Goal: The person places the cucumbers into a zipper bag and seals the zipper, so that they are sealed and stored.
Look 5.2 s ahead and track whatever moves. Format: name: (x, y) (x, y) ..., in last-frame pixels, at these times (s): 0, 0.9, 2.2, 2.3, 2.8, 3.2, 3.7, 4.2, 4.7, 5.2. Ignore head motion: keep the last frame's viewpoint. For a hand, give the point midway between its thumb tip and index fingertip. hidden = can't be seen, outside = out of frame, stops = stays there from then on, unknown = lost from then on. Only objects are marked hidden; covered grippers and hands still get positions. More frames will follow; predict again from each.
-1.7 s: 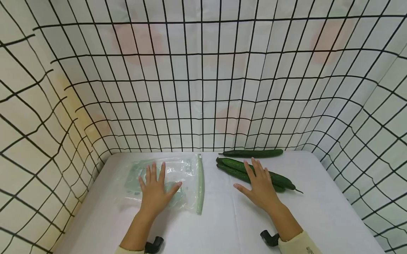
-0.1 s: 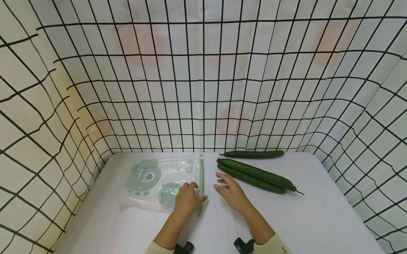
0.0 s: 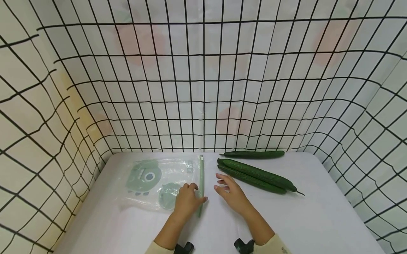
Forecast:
clear zipper bag with green print: (164, 183) (170, 187) (173, 186) (173, 186) (173, 187) (174, 186) (174, 181) (171, 179) (168, 178) (166, 178)
left hand: (205, 194) (202, 195) (198, 184) (196, 183) (191, 175) (185, 175) (188, 173) (187, 172) (184, 170) (183, 170)
right hand: (217, 180) (210, 189) (213, 186) (213, 187) (214, 187) (216, 186) (219, 179) (233, 172) (250, 171) (262, 172)

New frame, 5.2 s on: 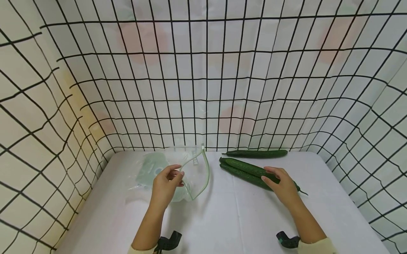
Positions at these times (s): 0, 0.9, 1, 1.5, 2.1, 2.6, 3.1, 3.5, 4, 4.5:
dark green cucumber with stem: (260, 172) (260, 172) (260, 172) (260, 173) (260, 173) (252, 174) (242, 176) (234, 178) (227, 180) (217, 180)
left hand: (186, 169) (186, 171) (186, 172) (186, 172) (187, 172) (188, 173) (188, 174) (189, 173) (192, 175) (198, 177)
right hand: (265, 171) (283, 180) (283, 181) (284, 178) (285, 178) (277, 178) (267, 179) (258, 179) (250, 180) (239, 179)

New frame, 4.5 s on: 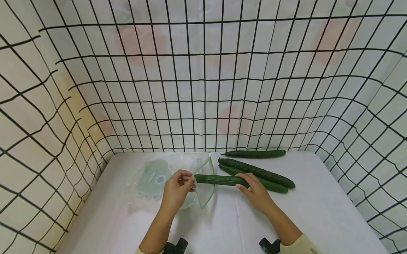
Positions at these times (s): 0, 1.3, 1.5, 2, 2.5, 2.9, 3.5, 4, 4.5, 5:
dark green cucumber with stem: (216, 180) (194, 179) (191, 180) (185, 182) (184, 182) (179, 179) (175, 179) stops
left hand: (197, 177) (206, 181) (207, 181) (206, 182) (205, 182) stops
right hand: (238, 179) (216, 178) (214, 179) (209, 180) (210, 183) (211, 180) (207, 182) (212, 182) (221, 177) (233, 175)

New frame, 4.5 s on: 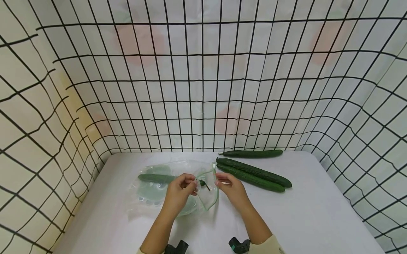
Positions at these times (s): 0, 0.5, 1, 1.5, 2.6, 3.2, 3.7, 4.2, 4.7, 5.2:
slender green cucumber: (251, 179) (251, 179) (251, 179) (251, 179) (250, 179) (250, 181) (251, 182) (252, 183) (256, 183) (258, 186)
right hand: (219, 177) (230, 175) (246, 174) (257, 174) (271, 179) (273, 184) (270, 187) (272, 188) (277, 190) (282, 192)

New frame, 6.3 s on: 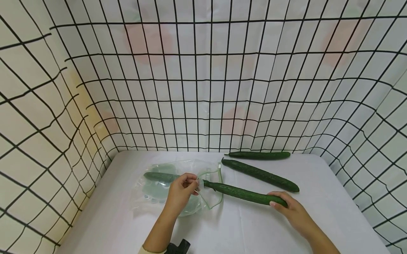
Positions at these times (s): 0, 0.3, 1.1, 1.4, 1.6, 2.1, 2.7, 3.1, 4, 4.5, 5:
slender green cucumber: (247, 195) (242, 197) (228, 197) (223, 197) (220, 197) (211, 195) (202, 192) (200, 192) (194, 189) (187, 188) (186, 188)
right hand: (271, 197) (265, 198) (249, 197) (245, 196) (242, 196) (233, 193) (225, 189) (223, 190) (218, 188) (211, 188) (215, 190)

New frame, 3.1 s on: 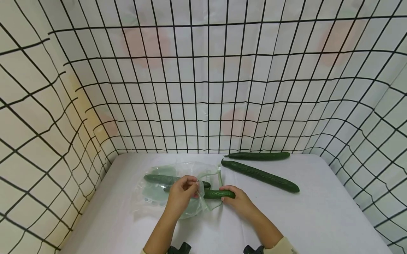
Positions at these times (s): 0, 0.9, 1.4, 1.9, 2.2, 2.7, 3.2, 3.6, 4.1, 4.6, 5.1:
slender green cucumber: (200, 193) (194, 191) (187, 190) (186, 190) (184, 190) (178, 189) (175, 188) stops
left hand: (202, 182) (202, 182) (202, 181) (201, 181) (199, 182) (198, 183) (198, 187) stops
right hand: (223, 192) (218, 190) (211, 189) (215, 192) (214, 191) (211, 192) (210, 194) (215, 191) (228, 180) (249, 171) (266, 169)

